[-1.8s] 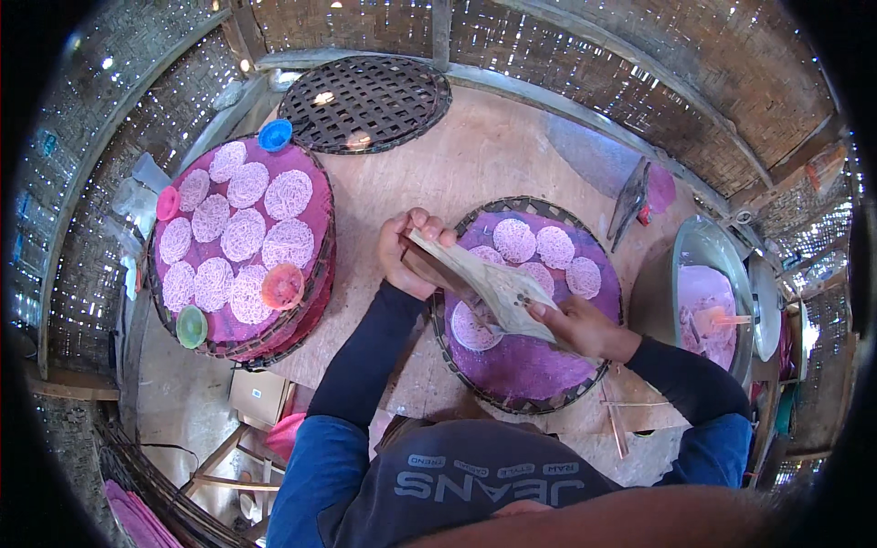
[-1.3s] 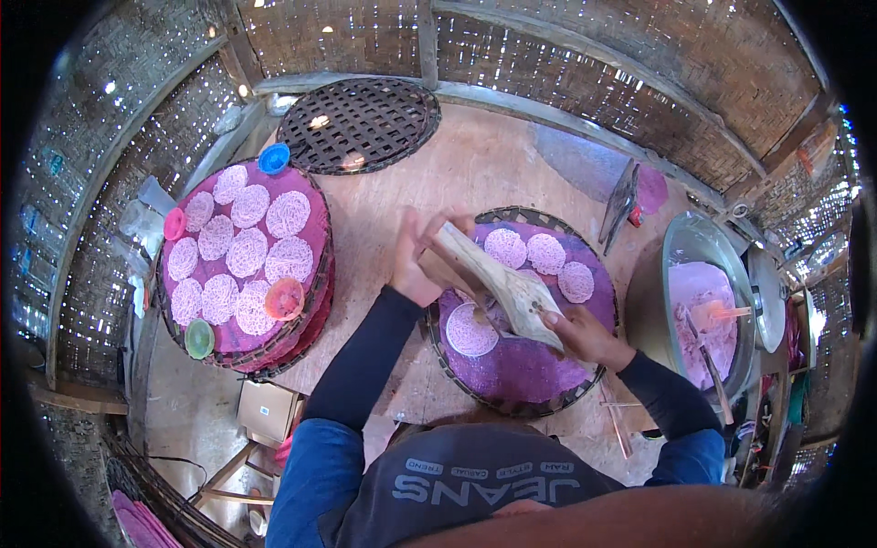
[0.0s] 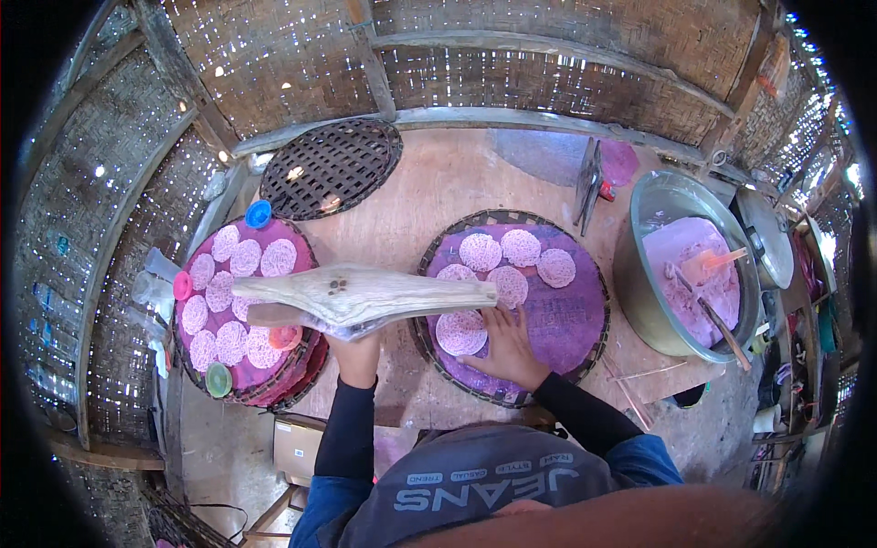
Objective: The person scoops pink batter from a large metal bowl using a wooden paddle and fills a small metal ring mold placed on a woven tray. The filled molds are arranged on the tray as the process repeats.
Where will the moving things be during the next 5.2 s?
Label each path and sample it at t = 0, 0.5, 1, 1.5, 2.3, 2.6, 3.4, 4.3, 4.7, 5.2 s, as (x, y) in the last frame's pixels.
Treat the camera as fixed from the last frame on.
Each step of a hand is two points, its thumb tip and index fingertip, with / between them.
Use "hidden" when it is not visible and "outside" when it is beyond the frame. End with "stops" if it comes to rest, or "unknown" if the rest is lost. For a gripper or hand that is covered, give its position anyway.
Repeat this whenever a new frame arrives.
wooden press plunger with white piston: (354, 293) (350, 307) (358, 298) (393, 295) (617, 329) (762, 380) (469, 193) (431, 212) (458, 210) (518, 197)
wooden-handled dough press barrel: (343, 326) (343, 339) (348, 331) (381, 326) (525, 342) (503, 314) (389, 292) (370, 291) (406, 274) (522, 253)
small metal ring mold: (462, 332) (462, 334) (483, 324) (510, 334) stops
long narrow wooden-handled spatula: (713, 316) (713, 316) (713, 316) (713, 316) (713, 316) (712, 319) (710, 323) (712, 236) (699, 248) (721, 303)
left hand: (378, 311)/(348, 290) (376, 330)/(345, 305) (383, 325)/(359, 302) (416, 316)/(385, 289) (508, 371)/(518, 342) (512, 351)/(514, 325) (468, 225)/(438, 203) (388, 235)/(360, 230) (439, 234)/(410, 226) (529, 236)/(518, 219)
right hand: (466, 358)/(485, 296) (464, 358)/(483, 294) (480, 352)/(513, 291) (516, 347)/(547, 300) (588, 358)/(608, 301) (764, 360)/(779, 323) (713, 313)/(714, 309) (695, 233)/(697, 234) (679, 248)/(679, 249) (700, 294)/(696, 284)

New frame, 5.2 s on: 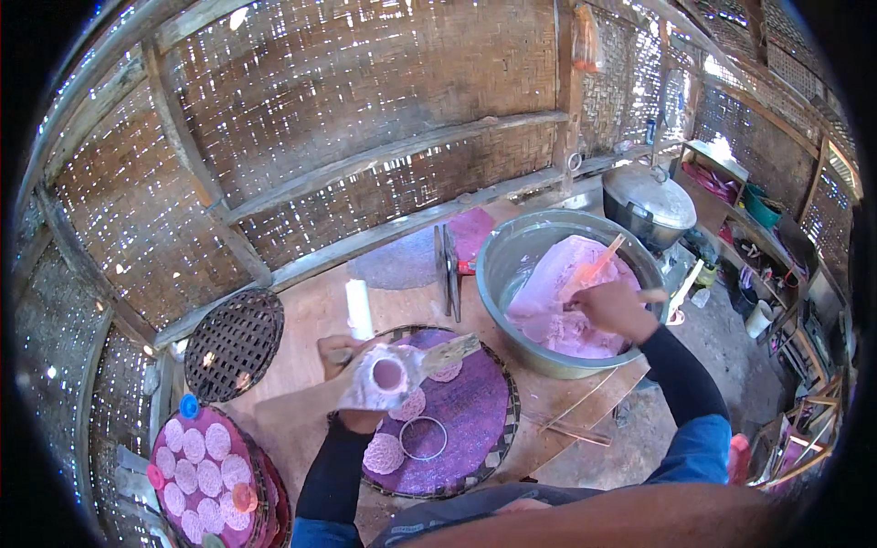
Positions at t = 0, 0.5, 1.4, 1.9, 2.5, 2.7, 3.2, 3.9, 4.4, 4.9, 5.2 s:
wooden press plunger with white piston: (360, 333) (379, 324) (334, 330) (381, 400) (487, 387) (475, 397) (452, 434) (417, 380) (421, 395) (418, 407) (430, 408)
wooden-handled dough press barrel: (385, 377) (411, 363) (385, 346) (274, 363) (363, 420) (384, 441) (442, 472) (400, 417) (412, 425) (407, 432) (420, 434)
long narrow wooden-handled spatula: (617, 300) (536, 353) (471, 373) (595, 320) stops
left hand: (385, 360)/(369, 351) (441, 357)/(405, 337) (401, 333)/(366, 318) (314, 373)/(312, 352) (379, 418)/(366, 411) (405, 450)/(390, 430) (460, 484)/(444, 477) (269, 375)/(305, 326) (309, 392)/(325, 372) (319, 396)/(328, 387) (332, 400)/(343, 393)
right hand: (584, 311)/(576, 305) (541, 359)/(528, 357) (481, 392)/(481, 373) (558, 329)/(557, 315) (501, 372)/(477, 339) (476, 425)/(476, 339) (467, 473)/(454, 410) (479, 394)/(473, 407) (460, 391)/(465, 413) (455, 405)/(466, 424) (467, 403)/(486, 427)

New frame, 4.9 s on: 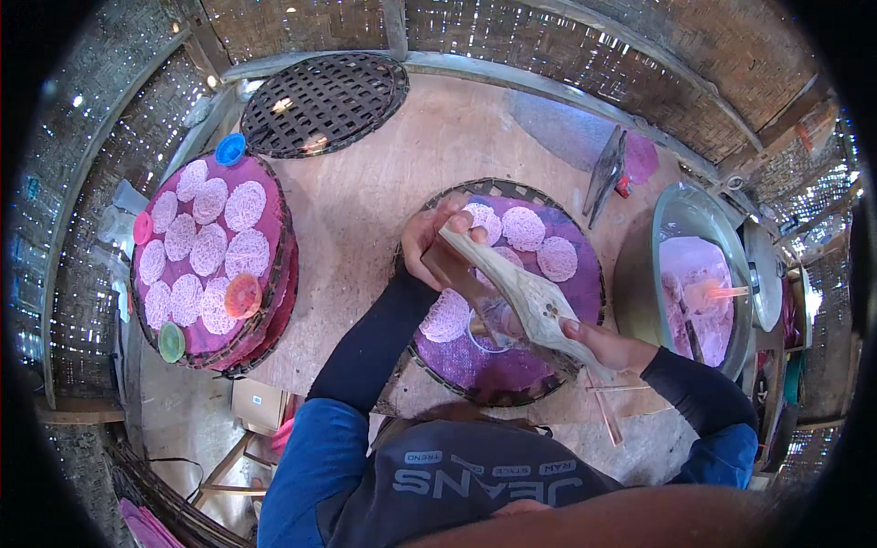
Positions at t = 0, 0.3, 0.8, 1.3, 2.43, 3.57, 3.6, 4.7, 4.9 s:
wooden press plunger with white piston: (532, 297) (541, 306) (538, 297) (527, 299) (493, 240) (418, 216) (416, 214) (384, 210) (373, 213)
wooden-handled dough press barrel: (500, 315) (509, 325) (507, 310) (496, 312) (452, 271) (403, 254) (402, 253) (368, 259) (357, 262)
small metal ring mold: (492, 329) (492, 329) (492, 329) (492, 329) (492, 329) (532, 305) (537, 304) (485, 344) (485, 344)
left hand: (429, 212)/(449, 209) (438, 225)/(458, 225) (447, 210)/(460, 213) (422, 214)/(444, 213) (497, 294)/(493, 249) (444, 275)/(426, 236) (443, 275)/(425, 236) (415, 268)/(401, 239) (402, 274)/(387, 245)
right hand: (565, 320)/(542, 338) (576, 327)/(559, 355) (569, 321)/(580, 344) (560, 321)/(577, 354) (539, 325)/(540, 291) (509, 340)/(552, 282) (516, 337)/(560, 282) (589, 283)/(595, 279) (594, 308)/(580, 300)

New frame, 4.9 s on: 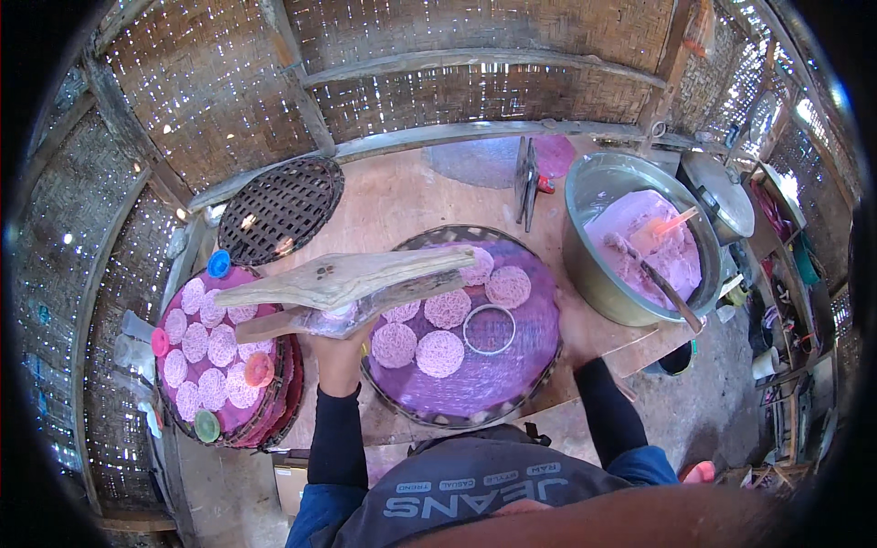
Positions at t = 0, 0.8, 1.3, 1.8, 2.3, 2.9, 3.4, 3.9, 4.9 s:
wooden press plunger with white piston: (336, 278) (516, 294) (471, 317) (473, 327) (475, 318) (464, 320) (469, 319) (451, 298) (348, 315)
wooden-handled dough press barrel: (336, 318) (482, 319) (455, 339) (457, 348) (458, 336) (449, 338) (452, 336) (427, 319) (344, 345)
small metal ring mold: (489, 330) (489, 330) (489, 330) (489, 330) (489, 330) (489, 330) (489, 330) (489, 330) (468, 354)
left hand: (371, 317)/(353, 299) (472, 342)/(483, 270) (368, 275)/(386, 283) (373, 288)/(385, 300) (381, 282)/(391, 300) (368, 289)/(377, 306) (366, 281)/(383, 299) (467, 328)/(452, 292) (379, 334)/(358, 317)
right hand: (556, 294)/(543, 295) (546, 329)/(525, 353) (499, 314)/(494, 350) (496, 324)/(510, 364) (501, 317)/(540, 340) (489, 322)/(531, 347) (494, 323)/(525, 344) (499, 300)/(481, 328) (481, 378)/(484, 325)

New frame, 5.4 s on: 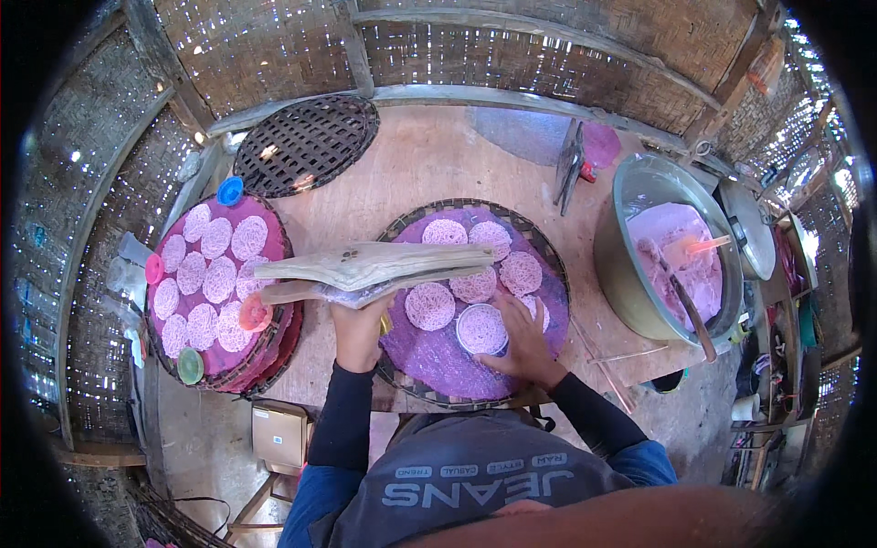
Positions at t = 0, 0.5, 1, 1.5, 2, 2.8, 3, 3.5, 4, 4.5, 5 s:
wooden press plunger with white piston: (363, 264) (362, 262) (356, 266) (354, 270) (346, 275) (379, 314) (508, 350) (635, 316) (532, 229) (430, 193) (438, 190)
wooden-handled dough press barrel: (354, 295) (354, 292) (348, 297) (346, 303) (338, 309) (316, 355) (439, 342) (491, 315) (433, 329) (377, 306) (401, 280)
small metal ring mold: (482, 330) (480, 331) (483, 328) (482, 325) (464, 338) (435, 359) stops
long narrow wooden-handled spatula: (688, 306) (688, 306) (688, 306) (688, 306) (688, 306) (688, 306) (688, 306) (688, 306) (688, 306) (715, 285) (705, 241)
left hand: (395, 290)/(380, 274) (394, 286)/(383, 271) (389, 292)/(376, 275) (385, 296)/(371, 281) (380, 303)/(361, 280) (419, 312)/(395, 275) (516, 319)/(529, 280) (475, 345)/(487, 312) (503, 275)/(490, 244) (402, 214)/(371, 191) (425, 204)/(391, 180)

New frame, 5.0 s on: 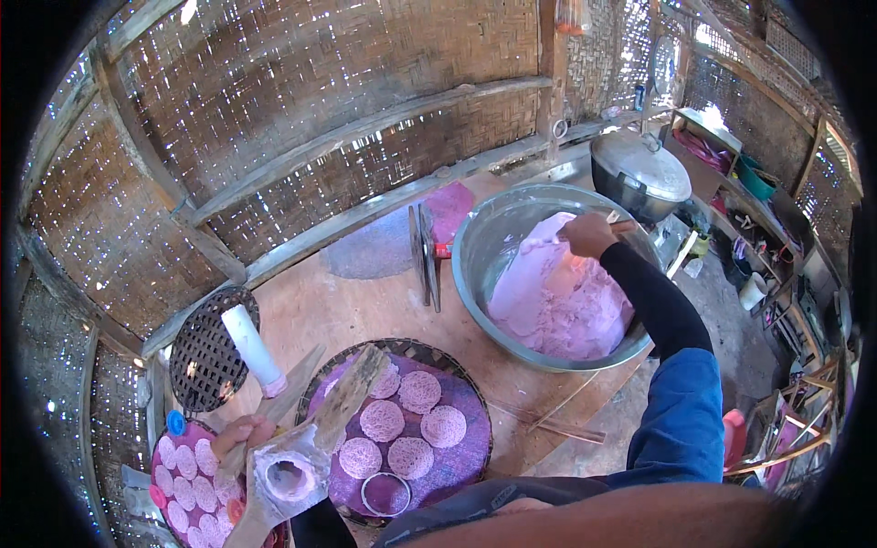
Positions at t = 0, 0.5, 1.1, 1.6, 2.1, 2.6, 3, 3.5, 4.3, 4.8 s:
wooden press plunger with white piston: (279, 399) (313, 380) (344, 337) (263, 356) (249, 366) (374, 492) (420, 435) (352, 503) (344, 448) (364, 472)
wooden-handled dough press barrel: (288, 475) (326, 428) (401, 386) (324, 371) (299, 372) (248, 491) (320, 474) (377, 507) (339, 483) (363, 496)
long narrow wooden-handled spatula: (598, 233) (591, 298) (543, 378) (480, 419) (450, 429) (586, 309) stops
left hand: (274, 418)/(246, 408) (329, 397)/(295, 391) (411, 380)/(392, 370) (311, 360)/(325, 354) (299, 362)/(282, 363) (276, 495)/(277, 471) (343, 469)/(328, 464) (390, 514)/(369, 498) (296, 482)/(270, 437) (261, 474)/(275, 470)
right hand: (576, 238)/(569, 240) (571, 312)/(560, 307) (566, 386)/(547, 367) (506, 437)/(491, 418) (481, 440)/(467, 420) (415, 428)/(352, 468) (425, 426)/(394, 388) (397, 530)/(345, 485) (385, 471)/(394, 482) (393, 452)/(416, 473)

